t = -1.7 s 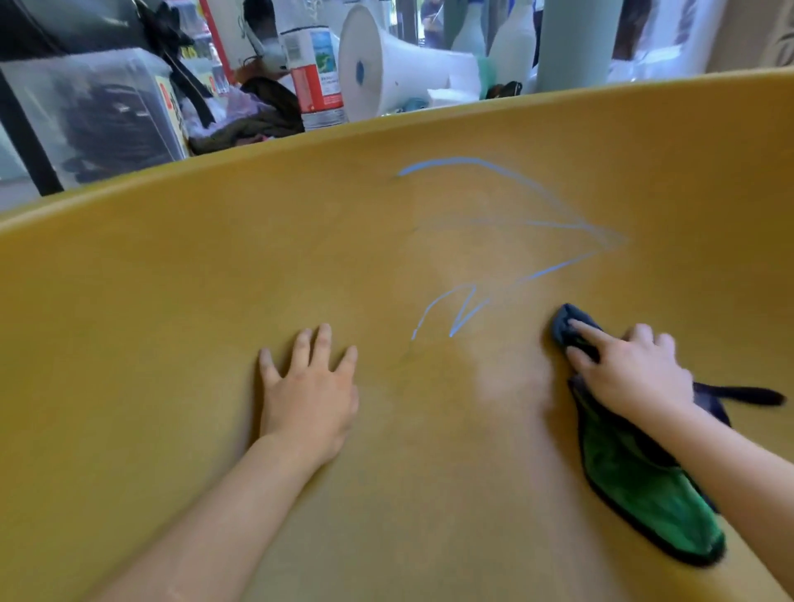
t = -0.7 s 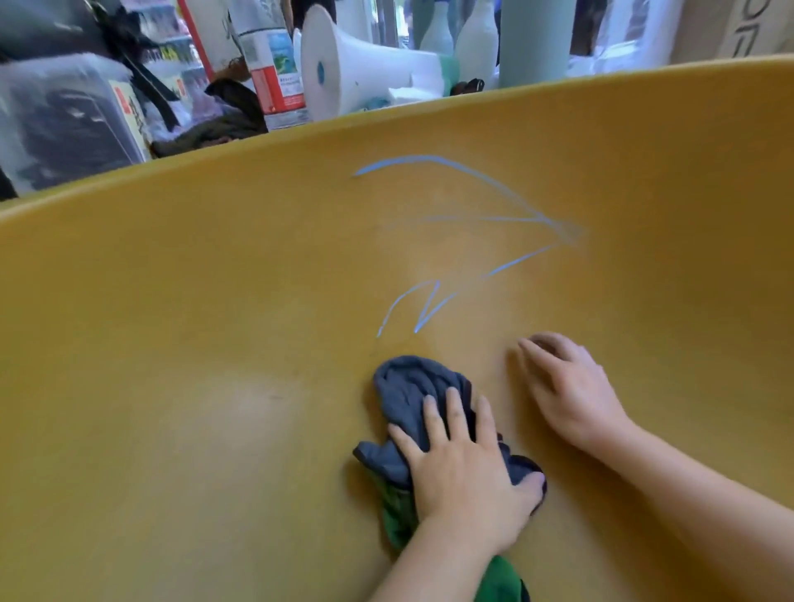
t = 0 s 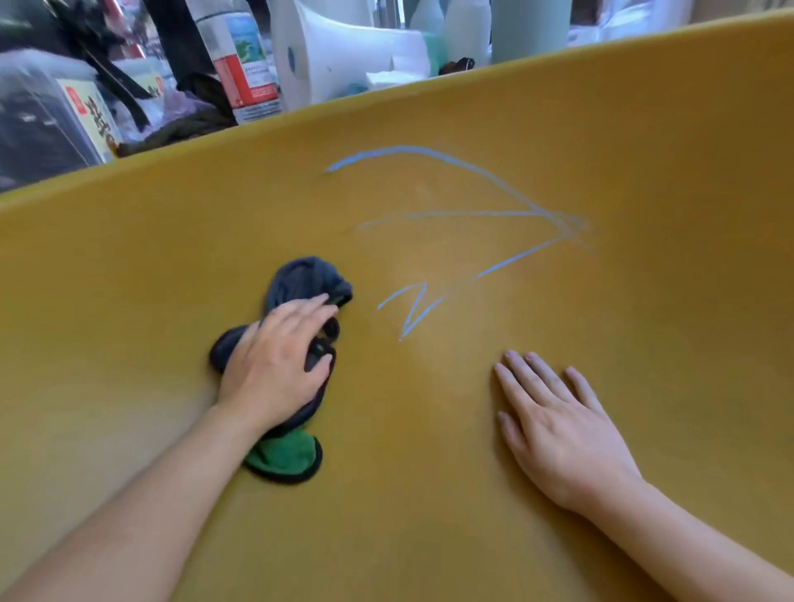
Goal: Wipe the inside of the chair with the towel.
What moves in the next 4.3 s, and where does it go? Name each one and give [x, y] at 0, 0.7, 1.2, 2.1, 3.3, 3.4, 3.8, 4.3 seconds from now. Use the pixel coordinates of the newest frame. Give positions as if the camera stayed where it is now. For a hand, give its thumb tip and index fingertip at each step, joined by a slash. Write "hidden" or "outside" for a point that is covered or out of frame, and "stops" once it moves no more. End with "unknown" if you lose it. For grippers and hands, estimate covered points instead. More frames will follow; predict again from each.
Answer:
dark grey and green towel: [292, 360] [425, 450] [398, 359] [406, 323] [348, 300] [417, 379] [372, 374] [334, 339]
left hand: [330, 361]/[337, 318] [475, 455]/[486, 413] [432, 367]/[436, 320] [428, 300]/[416, 270] [376, 289]/[372, 259] [449, 388]/[463, 365] [407, 369]/[426, 340] [253, 176]/[250, 117]
right hand: [505, 403]/[507, 378] [548, 388]/[540, 343] [556, 386]/[546, 336] [590, 394]/[573, 339] [553, 414]/[528, 361] [547, 416]/[524, 370] [543, 422]/[526, 384] [331, 344]/[345, 294]

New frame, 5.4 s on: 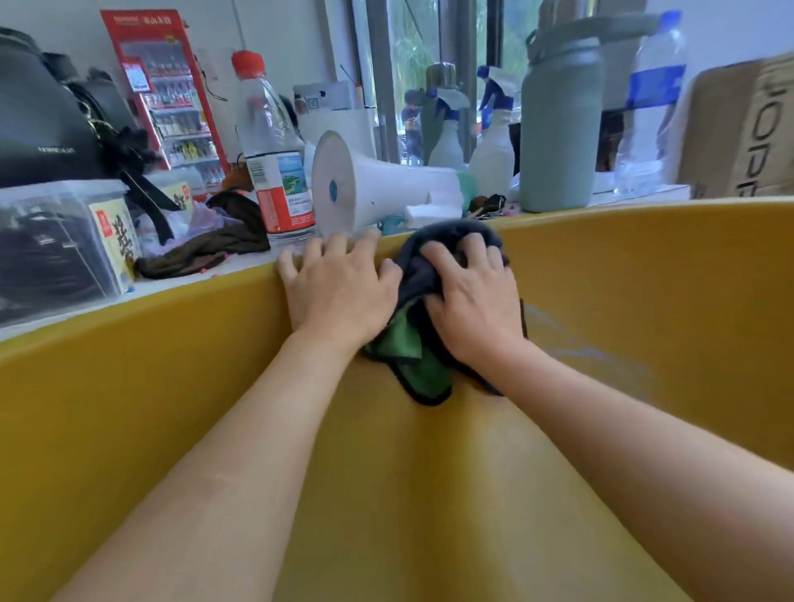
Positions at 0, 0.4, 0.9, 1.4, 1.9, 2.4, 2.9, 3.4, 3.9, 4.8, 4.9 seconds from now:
dark grey and green towel: [432, 317] [446, 330] [510, 512] [551, 524] [565, 364] [588, 472] outside [581, 545] outside outside outside
left hand: [387, 259]/[373, 228] [395, 256]/[368, 228] [408, 277]/[370, 226] [403, 288]/[367, 226] [508, 452]/[493, 393] [568, 584]/[549, 513] [615, 588]/[581, 501] outside/[558, 528] outside outside outside
right hand: [434, 291]/[433, 251] [449, 304]/[451, 279] [485, 480]/[474, 451] [506, 417]/[491, 396] [559, 327]/[563, 304] [579, 428]/[584, 403] [592, 562]/[594, 541] outside/[730, 558] outside outside outside

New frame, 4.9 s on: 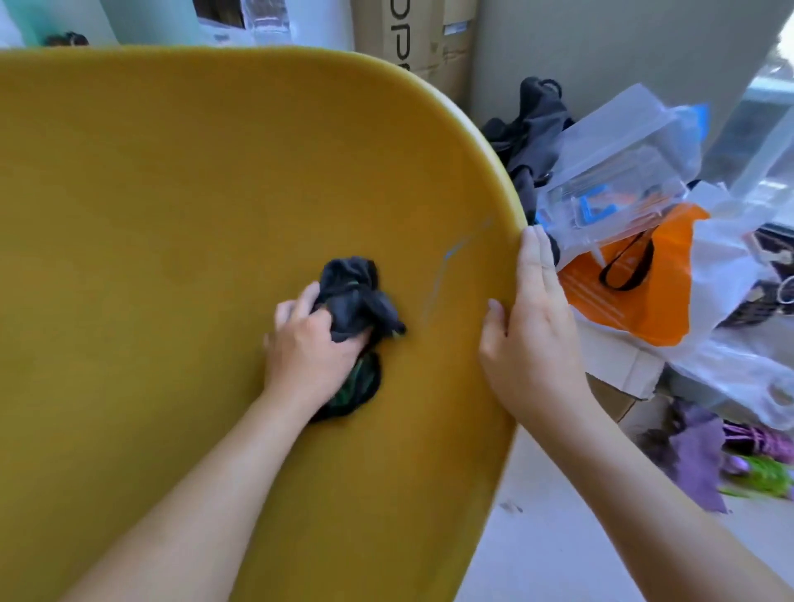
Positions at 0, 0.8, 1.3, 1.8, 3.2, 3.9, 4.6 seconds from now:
dark grey and green towel: [350, 329] [381, 300] [428, 273] [461, 264] [347, 233] [463, 231] [403, 155]
left hand: [371, 329]/[343, 321] [403, 295]/[375, 282] [447, 225]/[418, 196] [471, 206]/[445, 190] [355, 191]/[321, 187] [483, 200]/[475, 170] [413, 135]/[381, 114]
right hand: [499, 301]/[531, 221] [510, 212]/[517, 175] [535, 254]/[539, 206] [519, 147]/[509, 101] [500, 146]/[482, 59] [492, 131]/[493, 79] [485, 68]/[491, 78]

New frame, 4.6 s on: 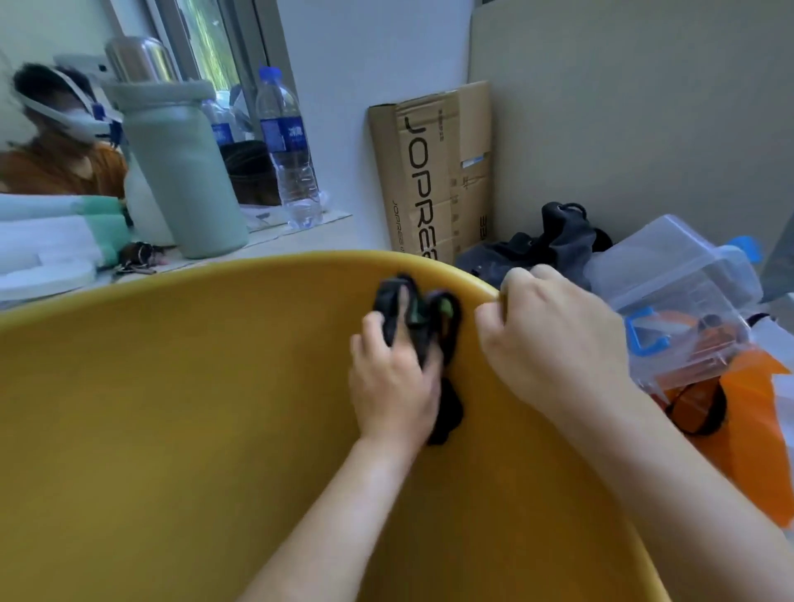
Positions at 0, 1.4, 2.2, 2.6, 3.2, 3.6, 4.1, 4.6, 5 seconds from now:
dark grey and green towel: [419, 348] [261, 319] [372, 508] [219, 450] [410, 596] outside outside outside outside
left hand: [427, 334]/[395, 305] [265, 286]/[234, 250] [389, 506]/[405, 437] [198, 394]/[166, 382] [242, 480]/[288, 485] outside outside outside outside
right hand: [492, 291]/[501, 288] [403, 292]/[399, 250] [407, 303]/[390, 240] [404, 481]/[383, 417] [502, 511]/[472, 512] outside outside outside outside

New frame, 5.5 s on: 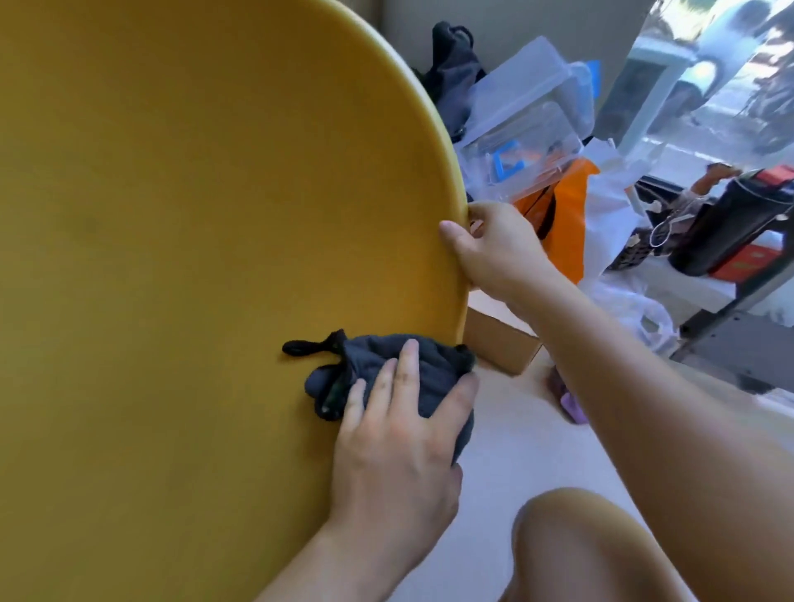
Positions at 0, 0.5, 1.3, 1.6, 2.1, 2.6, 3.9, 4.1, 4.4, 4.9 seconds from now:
dark grey and green towel: [397, 385] [452, 310] [472, 251] [476, 223] [441, 141] [341, 16] [299, 2] outside outside outside
left hand: [442, 482]/[461, 387] [494, 349]/[459, 253] [495, 292]/[492, 234] [479, 200]/[467, 169] [484, 197]/[493, 173] [407, 9]/[403, 13] outside outside outside outside
right hand: [438, 216]/[443, 221] [487, 271]/[497, 226] [465, 333]/[483, 345] [458, 325]/[495, 318] [423, 228]/[444, 225] [434, 209]/[458, 197] [364, 36]/outside [356, 23]/outside outside outside

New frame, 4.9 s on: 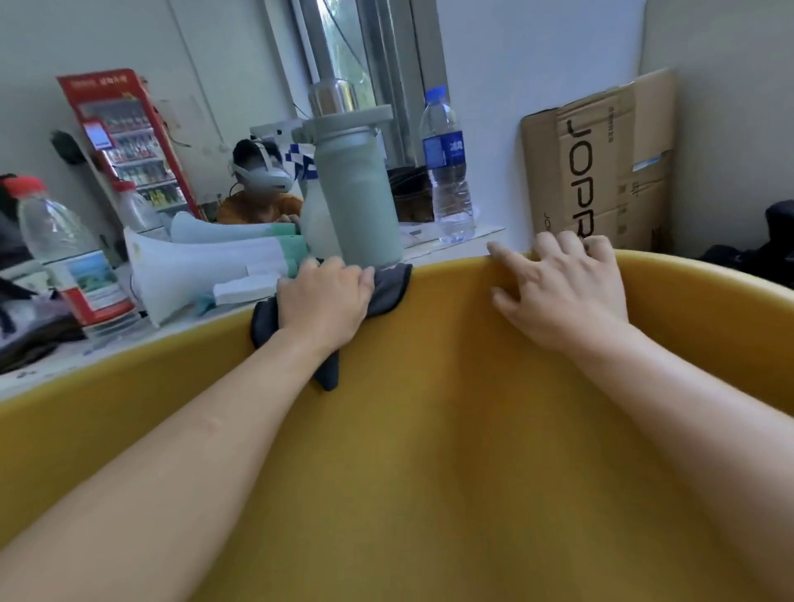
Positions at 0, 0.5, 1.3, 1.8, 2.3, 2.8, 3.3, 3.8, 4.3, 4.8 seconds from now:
dark grey and green towel: [329, 313] [194, 357] outside outside outside outside hidden hidden hidden hidden
left hand: [365, 264]/[354, 284] [233, 298]/[231, 319] outside outside outside unknown
right hand: [495, 281]/[497, 237] [457, 290]/[459, 247] [301, 341]/[307, 292] outside outside outside unknown

